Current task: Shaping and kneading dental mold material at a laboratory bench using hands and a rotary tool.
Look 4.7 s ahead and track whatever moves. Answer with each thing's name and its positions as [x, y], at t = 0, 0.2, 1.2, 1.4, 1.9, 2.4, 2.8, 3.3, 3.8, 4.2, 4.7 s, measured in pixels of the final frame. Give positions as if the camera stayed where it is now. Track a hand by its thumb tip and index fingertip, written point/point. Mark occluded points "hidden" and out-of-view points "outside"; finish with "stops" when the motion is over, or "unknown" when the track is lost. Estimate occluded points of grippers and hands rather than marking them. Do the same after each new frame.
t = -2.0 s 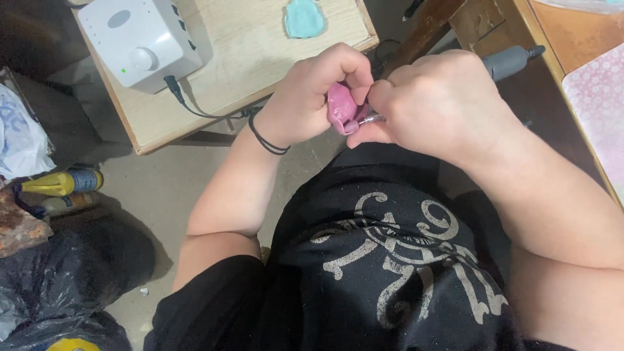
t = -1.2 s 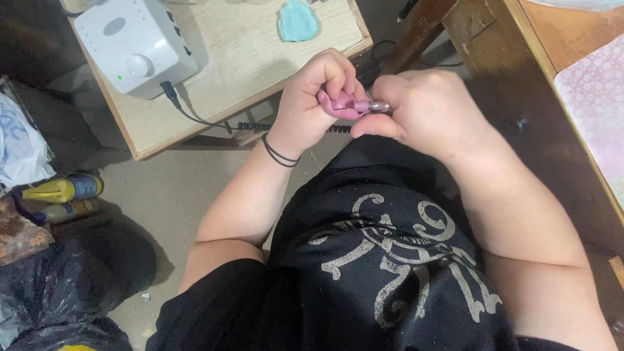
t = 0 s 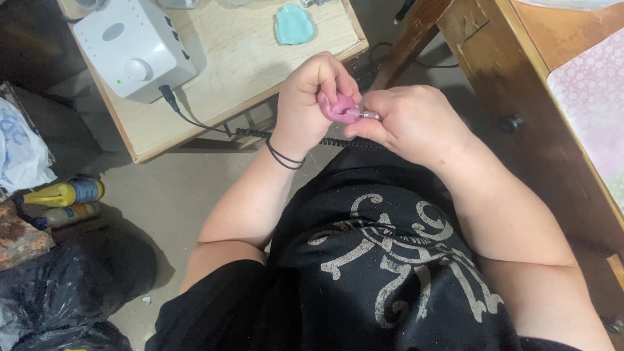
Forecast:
pink full-palate dental tray: [337, 108] [339, 109] [343, 115] [344, 116] [340, 112] [345, 112] [343, 116] [344, 114] [348, 111] [350, 106] [350, 113]
left hand: [364, 105]/[331, 104] [349, 99]/[329, 103] [350, 120]/[338, 111] [355, 117]/[341, 112] [351, 110]/[340, 109] [361, 107]/[339, 110] [347, 115]/[342, 116] [366, 117]/[348, 113] [364, 113]/[353, 109] [362, 114]/[351, 102] [363, 122]/[356, 110]
right hand: [347, 134]/[380, 121] [345, 138]/[380, 124] [344, 151]/[373, 127] [344, 151]/[373, 127] [352, 137]/[388, 115] [353, 133]/[374, 115] [353, 142]/[388, 121] [362, 132]/[398, 114] [354, 119]/[386, 122] [358, 121]/[393, 118] [358, 145]/[390, 130]

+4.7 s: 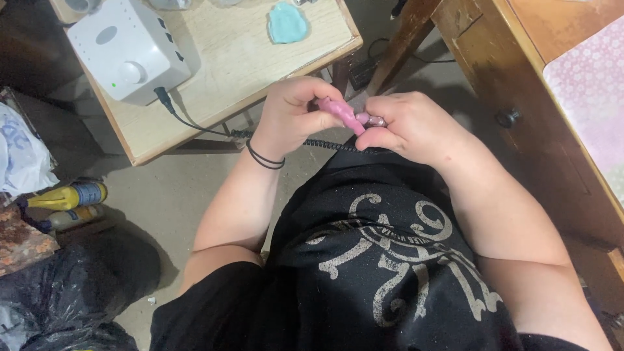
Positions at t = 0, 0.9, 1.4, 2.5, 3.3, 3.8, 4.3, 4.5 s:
pink full-palate dental tray: [341, 112] [351, 100] [360, 101] [361, 116] [360, 104] [360, 106] [351, 107] [348, 103]
gray rotary tool handpiece: [398, 125] [392, 127] [394, 121] [393, 113] [399, 119] [398, 114] [411, 116] [410, 124]
left hand: [354, 121]/[347, 109] [355, 106]/[353, 72] [371, 110]/[366, 72] [362, 124]/[372, 78] [360, 109]/[352, 85] [363, 111]/[354, 85] [360, 111]/[351, 89] [340, 130]/[359, 63]
right hand: [351, 144]/[384, 128] [359, 151]/[388, 132] [359, 143]/[387, 127] [346, 151]/[386, 114] [354, 130]/[390, 118] [360, 130]/[392, 123] [366, 117]/[372, 112] [368, 128]/[370, 120]

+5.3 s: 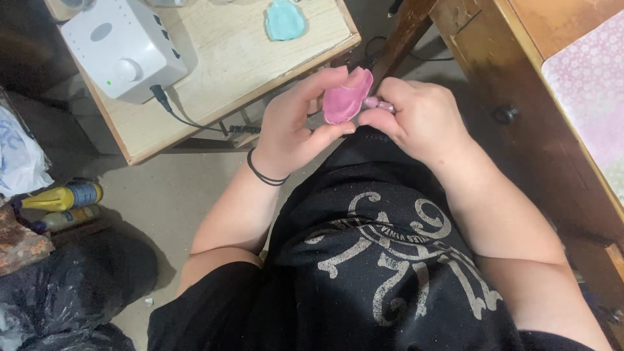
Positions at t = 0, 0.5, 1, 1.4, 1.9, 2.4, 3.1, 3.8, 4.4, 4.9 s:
pink full-palate dental tray: [345, 99] [351, 113] [347, 106] [346, 107] [349, 118] [355, 119] [350, 110] [343, 97] [346, 96] [356, 102]
gray rotary tool handpiece: [398, 110] [410, 103] [405, 114] [412, 123] [422, 121] [426, 120] [420, 113] [398, 129] [401, 129] [403, 124]
left hand: [355, 129]/[342, 74] [353, 137]/[352, 87] [360, 148]/[346, 78] [362, 138]/[352, 82] [359, 132]/[363, 89] [362, 128]/[371, 92] [361, 129]/[360, 91] [367, 120]/[344, 83] [366, 118]/[344, 86] [368, 113]/[363, 86]
right hand: [358, 120]/[380, 104] [363, 109]/[393, 104] [358, 132]/[390, 112] [349, 148]/[389, 120] [347, 143]/[394, 118] [346, 146]/[391, 113] [352, 149]/[404, 113] [347, 141]/[388, 127] [352, 135]/[389, 128] [353, 133]/[396, 128]

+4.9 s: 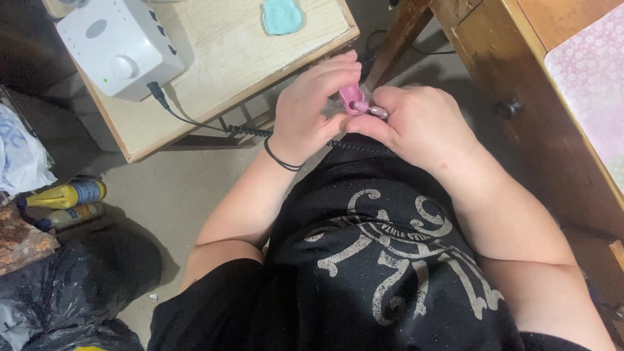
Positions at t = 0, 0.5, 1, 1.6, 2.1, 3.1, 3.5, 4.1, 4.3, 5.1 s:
pink full-palate dental tray: [352, 97] [356, 101] [352, 98] [350, 102] [354, 104] [241, 52] [242, 57] [245, 47] [270, 14] [288, 12]
gray rotary tool handpiece: [402, 119] [401, 110] [399, 107] [398, 106] [399, 109] [413, 81] [420, 77] [415, 77] [411, 76] [404, 79]
teal full-palate dental cast: [282, 16] [282, 16] [282, 16] [282, 16] [282, 16] [282, 16] [282, 16] [282, 16] [282, 16] [290, 27]
left hand: [365, 108]/[359, 80] [371, 135]/[367, 70] [367, 132]/[366, 68] [362, 135]/[365, 72] [357, 137]/[351, 110] [256, 69]/[243, 62] [231, 40]/[224, 28] [230, 39]/[240, 35] [262, 14]/[258, 7] [284, 15]/[277, 9]
right hand: [350, 128]/[395, 123] [362, 129]/[391, 111] [363, 126]/[400, 108] [360, 127]/[392, 109] [359, 130]/[398, 109] [371, 91]/[415, 92] [380, 84]/[413, 89] [380, 83]/[412, 89] [376, 82]/[408, 89] [372, 83]/[396, 90]

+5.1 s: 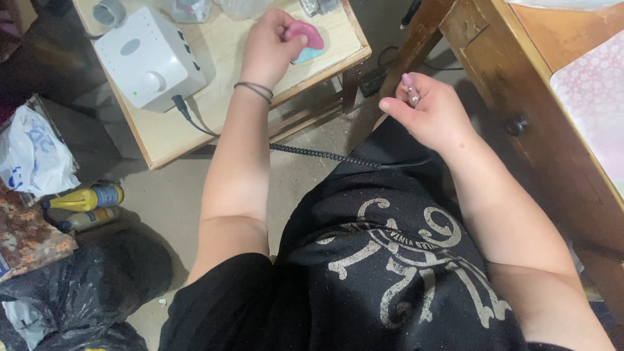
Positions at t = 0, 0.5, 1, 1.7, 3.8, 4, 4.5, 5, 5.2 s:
pink full-palate dental tray: [305, 35] [383, 124] [399, 138] [405, 153] hidden outside outside stops
gray rotary tool handpiece: [414, 98] [441, 119] [448, 135] [451, 133] [566, 145] [567, 146] [567, 144] stops
teal full-palate dental cast: [308, 51] [391, 108] [403, 125] [413, 134] hidden outside outside stops
left hand: [302, 37]/[295, 32] [389, 110]/[384, 106] [401, 156]/[404, 115] [399, 170]/[398, 135] outside outside outside outside outside
right hand: [384, 101]/[407, 108] [396, 131]/[405, 92] [408, 135]/[410, 99] [410, 149]/[413, 106] [554, 106]/[556, 78] [560, 107]/[559, 80] [559, 104]/[554, 81] [559, 102]/[551, 83] [571, 97]/[559, 80]

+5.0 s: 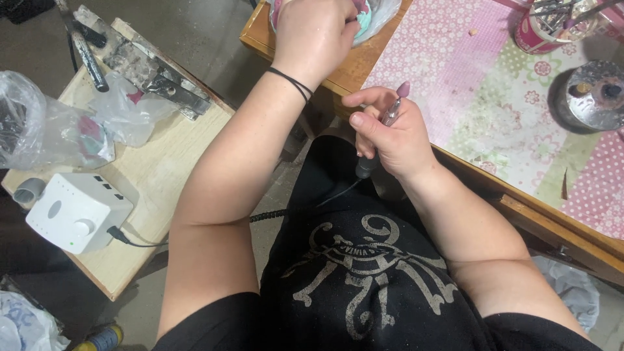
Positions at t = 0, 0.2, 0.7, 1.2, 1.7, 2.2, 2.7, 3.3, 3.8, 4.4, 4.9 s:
gray rotary tool handpiece: [378, 137] [377, 137] [372, 127] [333, 145] [324, 149] [353, 104] [365, 91] [316, 129] [234, 174] [217, 184] [230, 179]
teal horseshoe-shaped dental cast: [363, 20] [362, 17] [362, 74] [330, 113] [319, 113] [351, 41] [370, 22] [363, 22] stops
pink horseshoe-shaped dental tray: [359, 6] [356, 4] [361, 55] [315, 109] [273, 106] [302, 71] [331, 42] [270, 136] [184, 176] [177, 197] [199, 186]
left hand: [353, 20]/[345, 26] [348, 19]/[341, 31] [342, 84]/[345, 74] [309, 131]/[308, 118] [268, 124]/[267, 114] [290, 81]/[296, 60] [322, 52]/[326, 45] [257, 120]/[262, 132] [214, 176]/[167, 140] [221, 202]/[172, 158] [237, 198]/[197, 146]
right hand: [351, 116]/[345, 104] [353, 111]/[346, 101] [367, 88]/[343, 57] [313, 135]/[311, 113] [306, 134]/[297, 115] [344, 43]/[332, 42] [352, 33]/[364, 33] [280, 122]/[288, 137] [208, 173]/[227, 177] [207, 192]/[230, 193] [225, 192]/[245, 185]

